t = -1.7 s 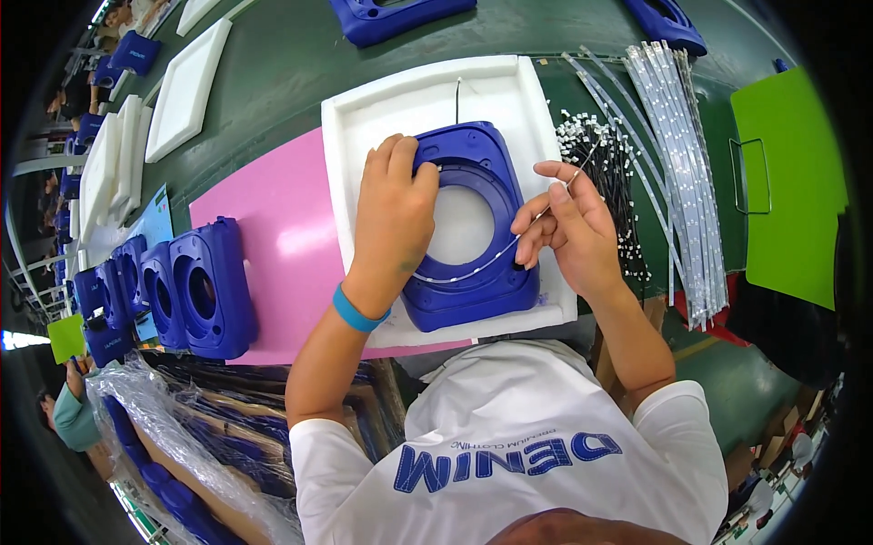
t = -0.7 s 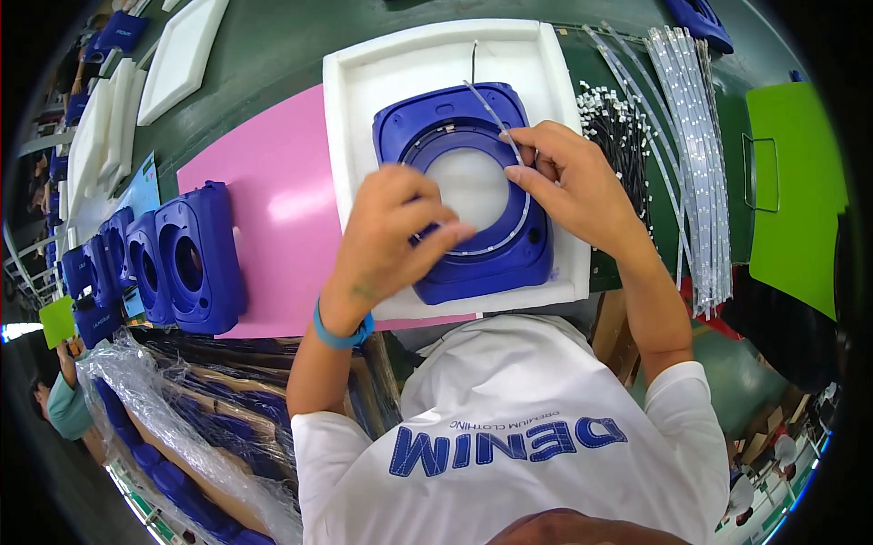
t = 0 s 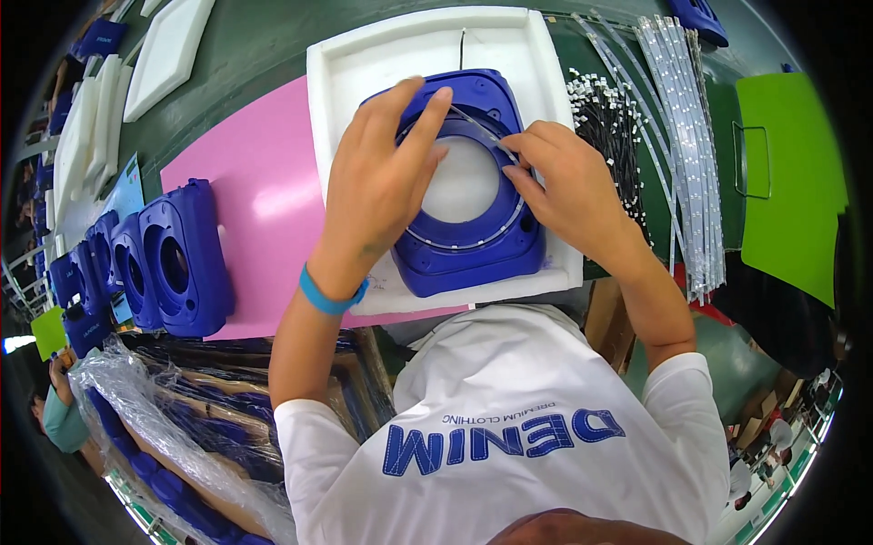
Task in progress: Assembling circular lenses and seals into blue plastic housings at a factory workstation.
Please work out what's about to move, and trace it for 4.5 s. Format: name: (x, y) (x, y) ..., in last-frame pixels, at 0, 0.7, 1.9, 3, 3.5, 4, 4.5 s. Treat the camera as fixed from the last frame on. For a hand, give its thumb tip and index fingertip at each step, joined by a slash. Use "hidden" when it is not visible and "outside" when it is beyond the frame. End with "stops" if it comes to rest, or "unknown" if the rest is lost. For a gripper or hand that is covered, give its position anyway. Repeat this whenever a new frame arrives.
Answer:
blue plastic housing: (458, 184) (454, 183) outside stops
blue plastic housing: (181, 259) (181, 259) (181, 259) (177, 255) (442, 113) (481, 164) (430, 130)
left hand: (445, 148)/(440, 127) (458, 130)/(462, 121) (378, 138)/(359, 97) (208, 260)/(170, 258) (395, 189)/(422, 159) (432, 292)/(476, 236) (479, 243)/(479, 154)
right hand: (512, 172)/(509, 147) (520, 179)/(521, 153) (499, 262)/(491, 203) (400, 93)/(384, 61) (559, 145)/(537, 116) (593, 139)/(545, 91) (631, 126)/(632, 110)

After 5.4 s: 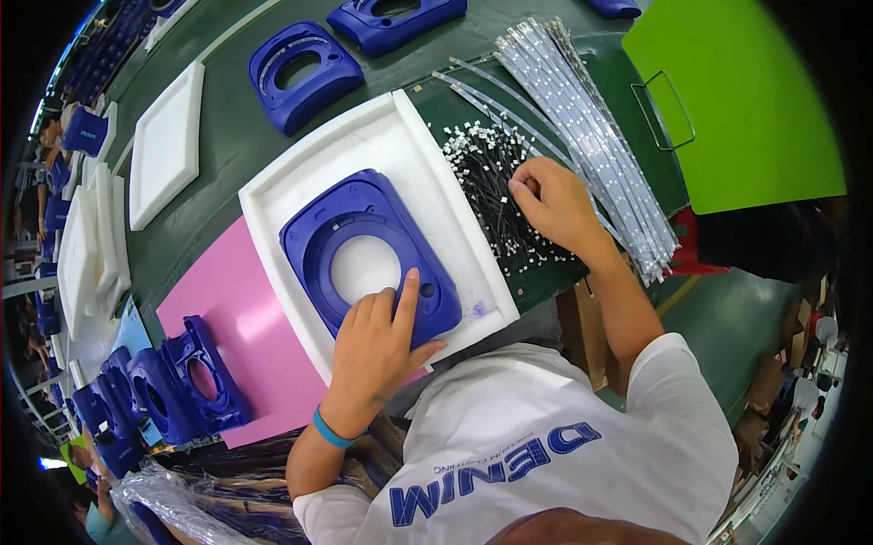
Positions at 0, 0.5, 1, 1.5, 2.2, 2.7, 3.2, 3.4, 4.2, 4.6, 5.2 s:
flexible LED strip: hidden (563, 130) (560, 121) (534, 126) (543, 105) (547, 127) (216, 336) (253, 354) (318, 434) (340, 280) (355, 264)
black wire with white connectors: (520, 184) (530, 167) (542, 149) (554, 130) (563, 116) (558, 124) (417, 193) (415, 222) (439, 298) (381, 266) (367, 260)
left hand: (435, 345)/(413, 273) (434, 354)/(418, 287) (435, 353)/(417, 289) (441, 304)/(424, 245) (559, 202)/(551, 187) (502, 197)/(509, 175) (90, 227)/(114, 187) (219, 233)/(256, 217) (336, 271)/(351, 249) (364, 272)/(368, 255) (354, 266)/(362, 245)
right hand: (515, 190)/(521, 189) (557, 132)/(568, 124) (557, 129)/(566, 128) (541, 127)/(548, 126) (553, 122)/(555, 125) (561, 142)/(559, 145) (430, 211)/(421, 218) (408, 231)/(398, 227) (396, 259)/(394, 258) (379, 279)/(379, 267) (372, 263)/(374, 265)

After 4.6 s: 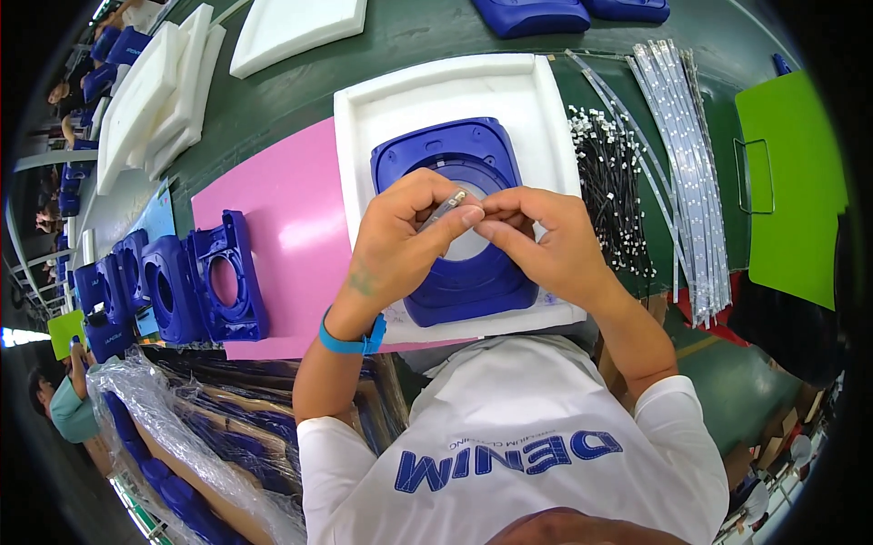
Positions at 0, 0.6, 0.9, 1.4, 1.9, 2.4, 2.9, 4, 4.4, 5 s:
flexible LED strip: (439, 214) (462, 203) (465, 205) (460, 209) (468, 216) (386, 216) (336, 324) (408, 205) (437, 164) (434, 163)
black wire with white connectors: (488, 214) (476, 203) (476, 203) (469, 208) (474, 215) (442, 223) (454, 207) (436, 168) (456, 89) (462, 96)
left hand: (470, 214)/(478, 199) (461, 205)/(475, 186) (463, 208)/(476, 182) (457, 216)/(471, 192) (464, 223)/(478, 210) (383, 222)/(381, 190) (436, 250)/(438, 239) (410, 218)/(407, 203) (432, 189)/(435, 171) (422, 179)/(422, 179)
right hand: (482, 227)/(483, 215) (482, 208)/(480, 211) (483, 209)/(481, 211) (476, 214)/(475, 220) (477, 222)/(477, 227) (492, 190)/(480, 185) (460, 163)/(450, 157) (401, 68)/(410, 112) (470, 44)/(469, 37) (391, 379)/(363, 369)

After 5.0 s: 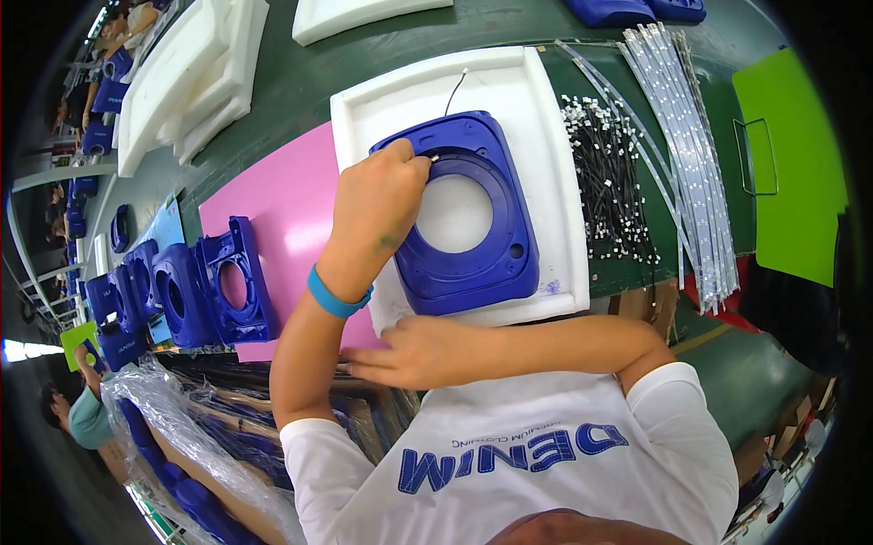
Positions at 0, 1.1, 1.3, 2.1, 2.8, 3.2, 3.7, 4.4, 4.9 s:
flexible LED strip: (430, 159) (455, 273) (460, 263) (463, 271) (478, 269) (463, 273) stops
left hand: (418, 175)/(419, 175) (425, 157)/(428, 123) (429, 163)/(430, 117) (423, 172)/(412, 140) (456, 282)/(449, 270) (441, 171)/(454, 152) (459, 167)/(457, 168) (461, 168)/(462, 166) (452, 147)/(451, 113)
right hand: (396, 373)/(368, 364) (523, 180)/(507, 172) (526, 170)/(514, 155) (499, 191)/(492, 148) (513, 197)/(495, 172) (510, 200)/(498, 174) (508, 204)/(502, 174) (517, 221)/(520, 213) (515, 217)/(518, 211)

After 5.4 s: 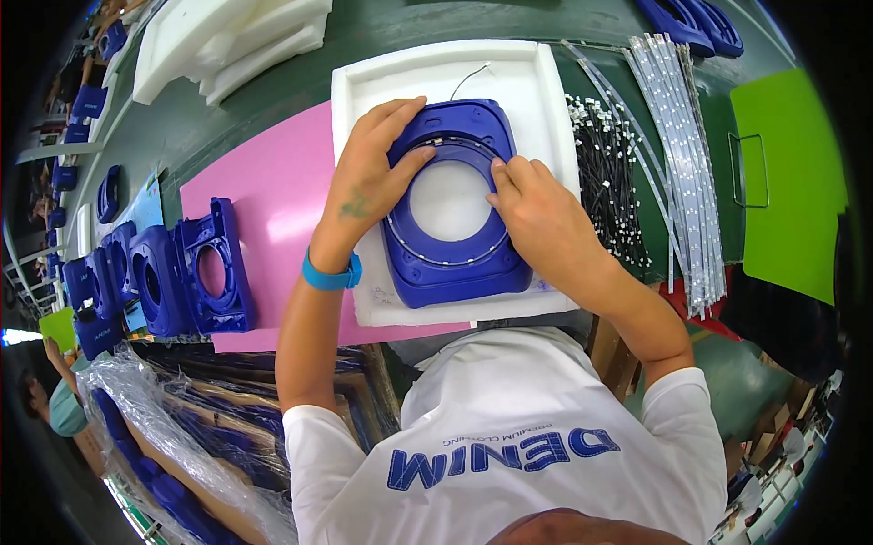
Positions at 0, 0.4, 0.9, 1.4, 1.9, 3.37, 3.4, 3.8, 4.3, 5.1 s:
blue plastic housing: (452, 202) (453, 199) outside outside stops
blue plastic housing: (213, 267) (213, 267) (213, 267) (213, 267) (213, 267) (213, 267) (213, 267) (213, 267) (267, 228) (478, 188)
blue plastic housing: (158, 281) (158, 281) (158, 281) (158, 281) (156, 286) (196, 256) stops
black wire with white connectors: (465, 79) (465, 79) outside hidden hidden hidden hidden hidden hidden hidden
left hand: (431, 152)/(423, 101) (422, 136)/(401, 100) (336, 163)/(341, 159) (344, 161)/(347, 159) (178, 229)/(146, 245) (415, 340)/(372, 313) (415, 338)/(369, 310) (403, 328)/(365, 294) (322, 260)/(281, 212) (426, 235)/(392, 175)
right hand: (498, 206)/(495, 166) (489, 311)/(475, 262) (475, 6)/outside (466, 49)/(462, 26) (513, 235)/(497, 194) (503, 236)/(493, 196) (504, 236)/(493, 196) (500, 233)/(489, 192) (491, 233)/(483, 195) (533, 199)/(540, 152)

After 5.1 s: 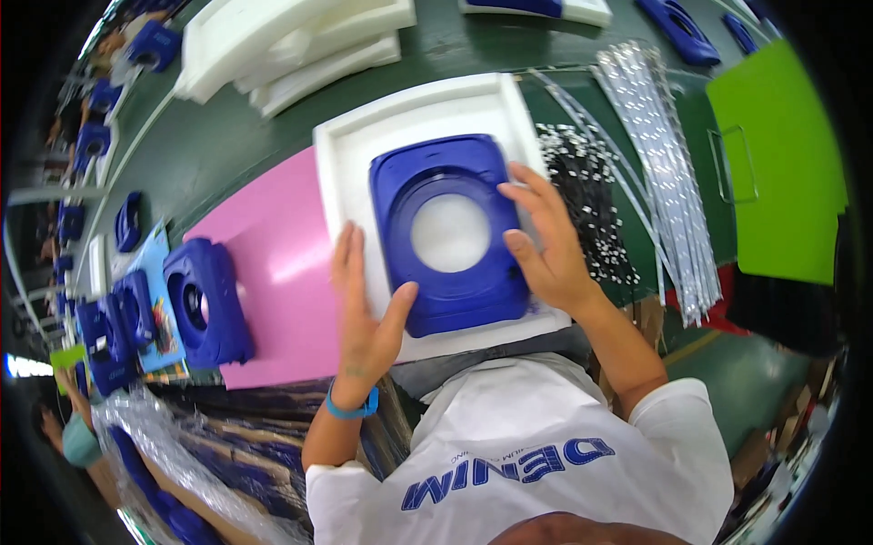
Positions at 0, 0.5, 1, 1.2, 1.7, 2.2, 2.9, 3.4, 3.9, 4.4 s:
flexible LED strip: (617, 157) (617, 157) (617, 157) (617, 157) (623, 161) (511, 195) (351, 404) (393, 263) (407, 268) (421, 245)
black wire with white connectors: hidden hidden (611, 167) (640, 162) (602, 180) (548, 207) (427, 250) (512, 215) (451, 274) (435, 246)
left hand: (408, 284)/(370, 231) (420, 263)/(423, 258) (420, 263)/(422, 260) (420, 263)/(422, 260) (421, 263)/(423, 260) (287, 207)/(307, 156) (394, 257)/(400, 242) (390, 262)/(399, 251) (437, 266)/(444, 254) (423, 255)/(433, 234)
right hand: (503, 238)/(507, 190) (602, 175)/(609, 175) (614, 159)/(616, 165) (655, 132)/(644, 137) (616, 153)/(624, 153) (556, 223)/(552, 204) (455, 264)/(457, 257) (505, 228)/(497, 225) (443, 277)/(442, 271) (437, 256)/(439, 258)

